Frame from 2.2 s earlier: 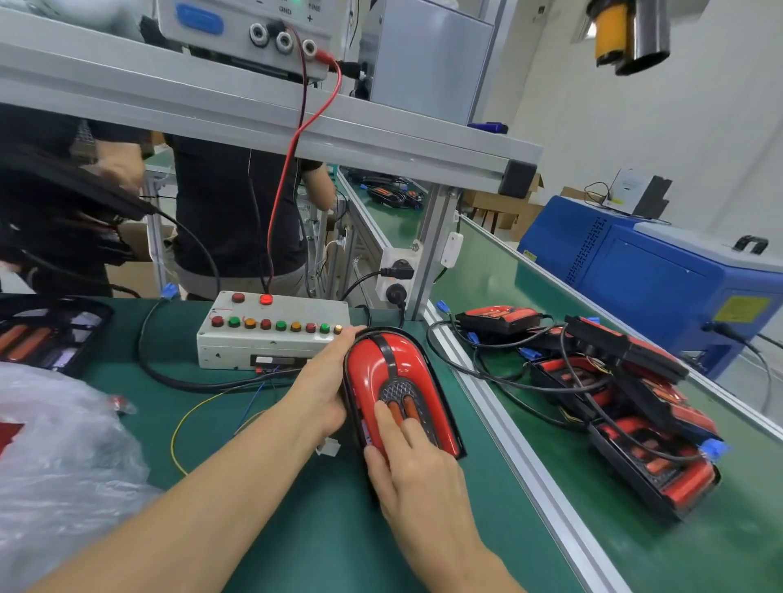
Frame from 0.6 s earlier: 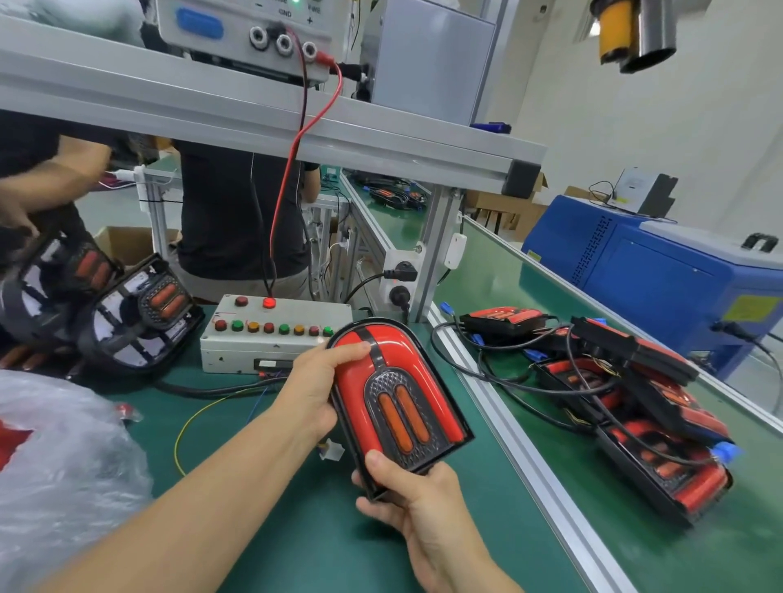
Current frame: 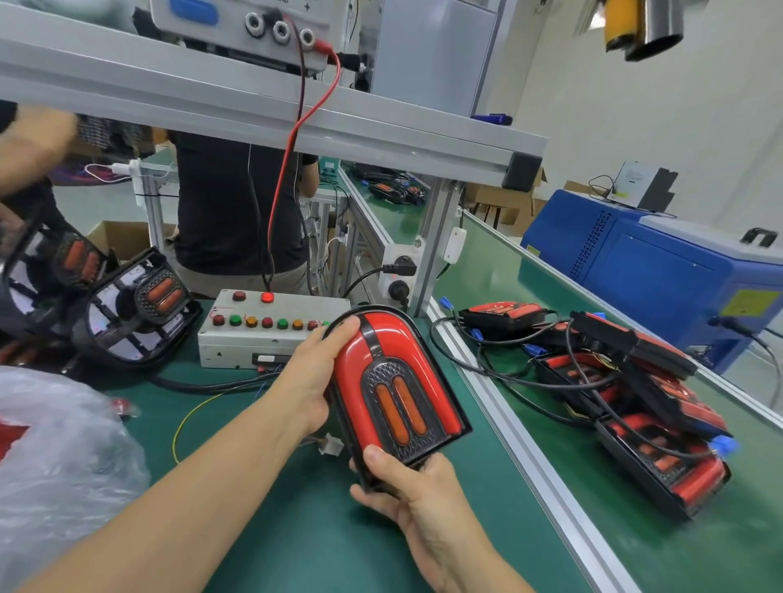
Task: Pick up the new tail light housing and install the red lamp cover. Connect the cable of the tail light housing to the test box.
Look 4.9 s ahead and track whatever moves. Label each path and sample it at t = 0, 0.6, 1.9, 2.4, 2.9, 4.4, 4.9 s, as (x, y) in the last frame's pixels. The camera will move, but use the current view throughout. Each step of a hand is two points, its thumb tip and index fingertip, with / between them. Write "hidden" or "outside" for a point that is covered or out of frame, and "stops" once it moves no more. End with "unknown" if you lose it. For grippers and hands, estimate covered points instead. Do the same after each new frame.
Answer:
red tail light with black cable: (394, 394) (395, 387) (465, 377) (453, 396) (450, 400) (544, 310) (436, 396)
black tail light housing: (138, 312) (138, 312) (138, 312) (138, 312) (138, 312) (138, 312) (95, 324)
left hand: (361, 316)/(363, 322) (360, 317)/(365, 325) (271, 304)/(284, 292) (168, 391)/(213, 368) (190, 369)/(193, 368) (181, 362)/(198, 359) (176, 382)/(190, 366)
right hand: (355, 464)/(363, 438) (364, 452)/(369, 429) (475, 370)/(463, 370) (460, 384)/(451, 385) (452, 390)/(446, 397) (629, 299)/(560, 288) (452, 369)/(439, 379)

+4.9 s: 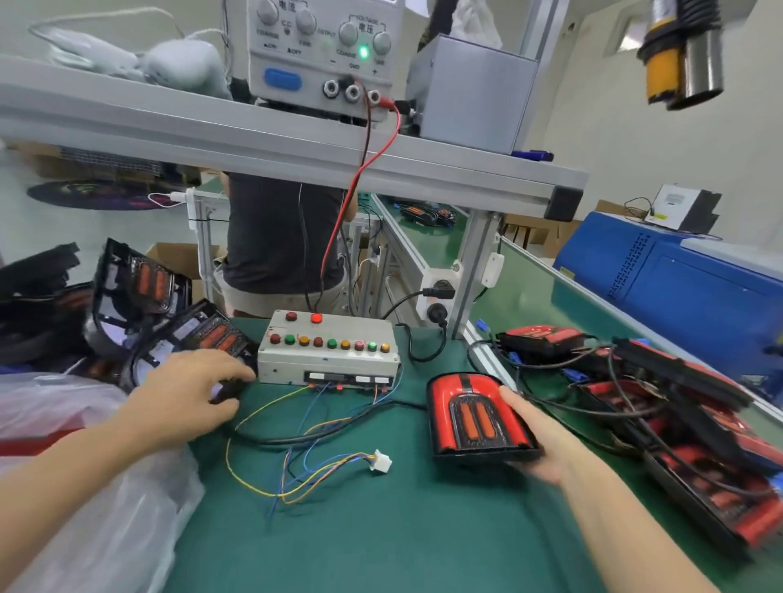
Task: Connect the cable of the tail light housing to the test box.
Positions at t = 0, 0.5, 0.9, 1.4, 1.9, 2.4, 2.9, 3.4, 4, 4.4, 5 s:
red tail light with black cable: (477, 417) (471, 412) (471, 413) (454, 413) (527, 442) (508, 416) (493, 417) (492, 416) (509, 423) (487, 418) (487, 388)
black tail light housing: (196, 342) (207, 343) (203, 342) (204, 343) (194, 358) stops
white test connector with coloured wires: (379, 462) (379, 462) (379, 462) (379, 462) (379, 462) (379, 462) (368, 408) (355, 405) (342, 421) (342, 453) (328, 444)
left hand: (241, 395)/(251, 380) (261, 389)/(226, 319) (238, 384)/(209, 335) (237, 390)/(210, 338) (342, 311)/(353, 338) (416, 399)/(420, 409) (351, 413)/(358, 427) (347, 398)/(347, 417) (333, 422)/(336, 419) (340, 441)/(357, 428) (431, 518)/(465, 510)
right hand: (492, 391)/(479, 401) (334, 384)/(337, 379) (247, 434)/(252, 419) (443, 314)/(436, 345) (434, 382)/(424, 400) (377, 357)/(367, 352) (398, 406)/(386, 394) (378, 408)/(369, 397) (401, 377)/(398, 346) (514, 412)/(543, 439) (501, 382)/(518, 383)

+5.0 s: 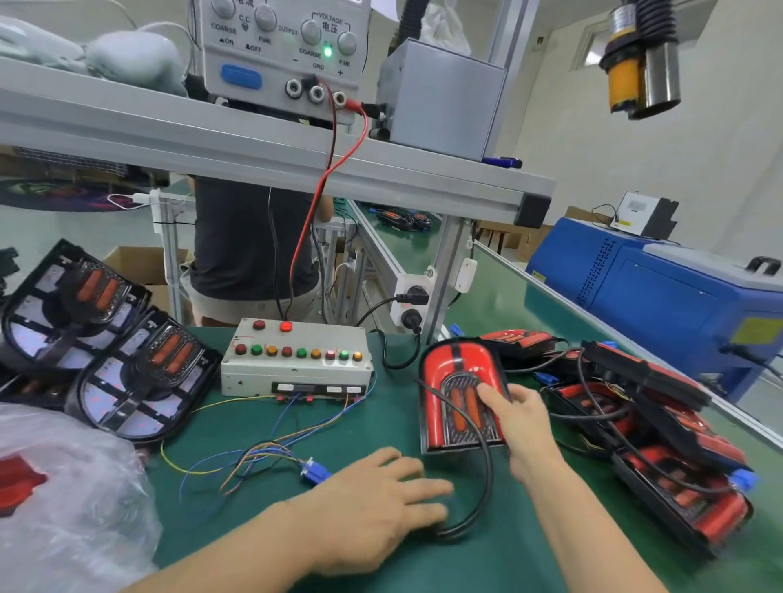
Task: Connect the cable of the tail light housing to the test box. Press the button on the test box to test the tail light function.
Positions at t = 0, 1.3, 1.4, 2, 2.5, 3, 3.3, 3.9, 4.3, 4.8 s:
red tail light with black cable: (461, 396) (427, 421) (431, 418) (432, 408) (426, 410) (424, 408) (427, 408) (445, 378) (440, 369) (429, 382)
left hand: (404, 536)/(439, 524) (217, 388)/(238, 336) (217, 386)/(239, 337) (216, 372)/(242, 337) (312, 395)/(333, 337) (350, 400)/(333, 340) (349, 405)/(339, 343) (337, 406)/(343, 346) (338, 401)/(343, 345) (343, 397)/(343, 347)
right hand: (475, 390)/(492, 390) (476, 407)/(446, 405) (478, 406)/(450, 404) (478, 397)/(452, 395) (466, 397)/(440, 400) (468, 401)/(438, 399) (466, 396)/(441, 393) (485, 371)/(463, 373) (484, 360)/(456, 357) (476, 373)/(449, 368)

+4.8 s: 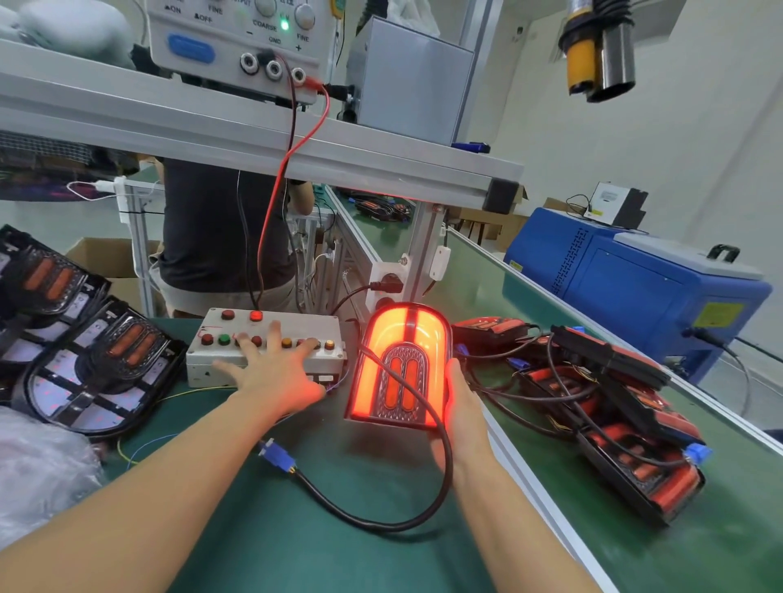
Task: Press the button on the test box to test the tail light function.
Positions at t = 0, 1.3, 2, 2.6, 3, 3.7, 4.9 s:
red tail light with black cable: (400, 368) (399, 367) (399, 359) (421, 373) (408, 398) (395, 403) (427, 399)
white test connector with coloured wires: (263, 446) (263, 446) (263, 446) (256, 443) (251, 441) (264, 414) hidden
left hand: (316, 386)/(316, 336) (364, 400)/(317, 338) (353, 363)/(319, 338) (333, 349)/(331, 335) (230, 449)/(272, 432) (280, 423)/(296, 409) (402, 420)/(403, 412)
right hand: (447, 358)/(421, 354) (440, 359)/(420, 361) (436, 346)/(424, 334) (462, 364)/(437, 366) (439, 384)/(425, 392) (272, 429)/(288, 412) (422, 388)/(430, 404)

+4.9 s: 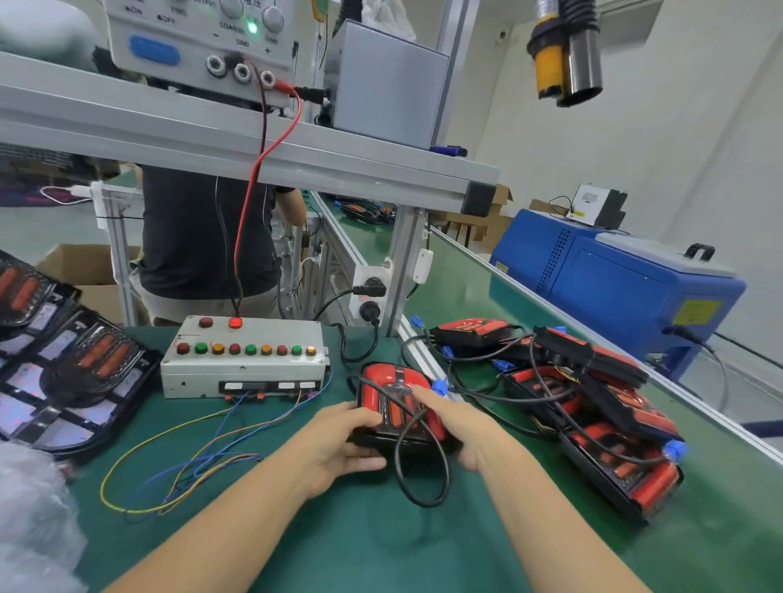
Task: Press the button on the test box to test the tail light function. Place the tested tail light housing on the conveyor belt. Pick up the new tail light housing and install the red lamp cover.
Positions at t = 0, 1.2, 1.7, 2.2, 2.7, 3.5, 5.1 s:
red tail light with black cable: (401, 405) (518, 298) (512, 315) (503, 321) stops
black tail light housing: (73, 381) (73, 381) (73, 381) (73, 381) (55, 387) (99, 361) hidden
right hand: (404, 392)/(412, 408) (508, 299)/(557, 306) (513, 309)/(551, 317) (263, 473)/(253, 453) (159, 483)/(154, 427) (121, 399)/(142, 280) unknown

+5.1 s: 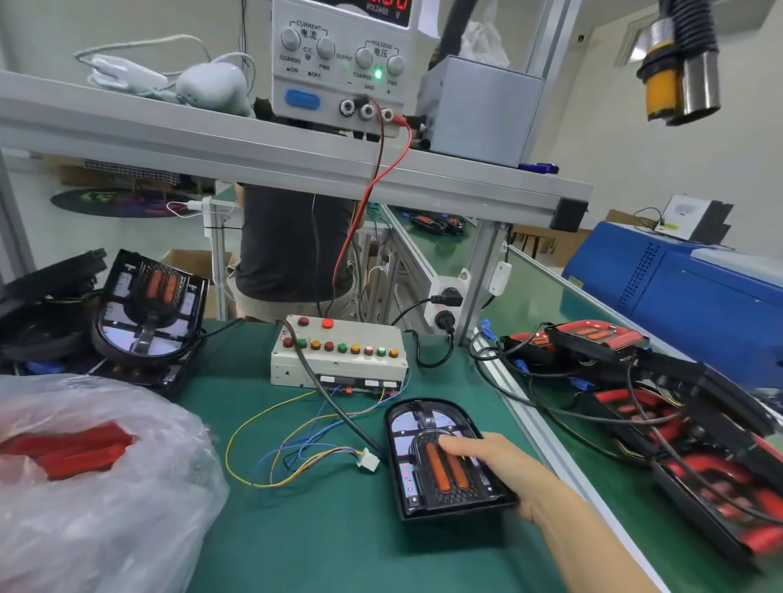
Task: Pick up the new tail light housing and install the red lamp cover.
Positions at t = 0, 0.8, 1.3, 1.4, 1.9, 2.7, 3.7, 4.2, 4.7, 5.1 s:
curved red lamp cover: hidden hidden hidden (292, 373) (433, 359) (446, 416) (446, 425) (444, 428) hidden hidden

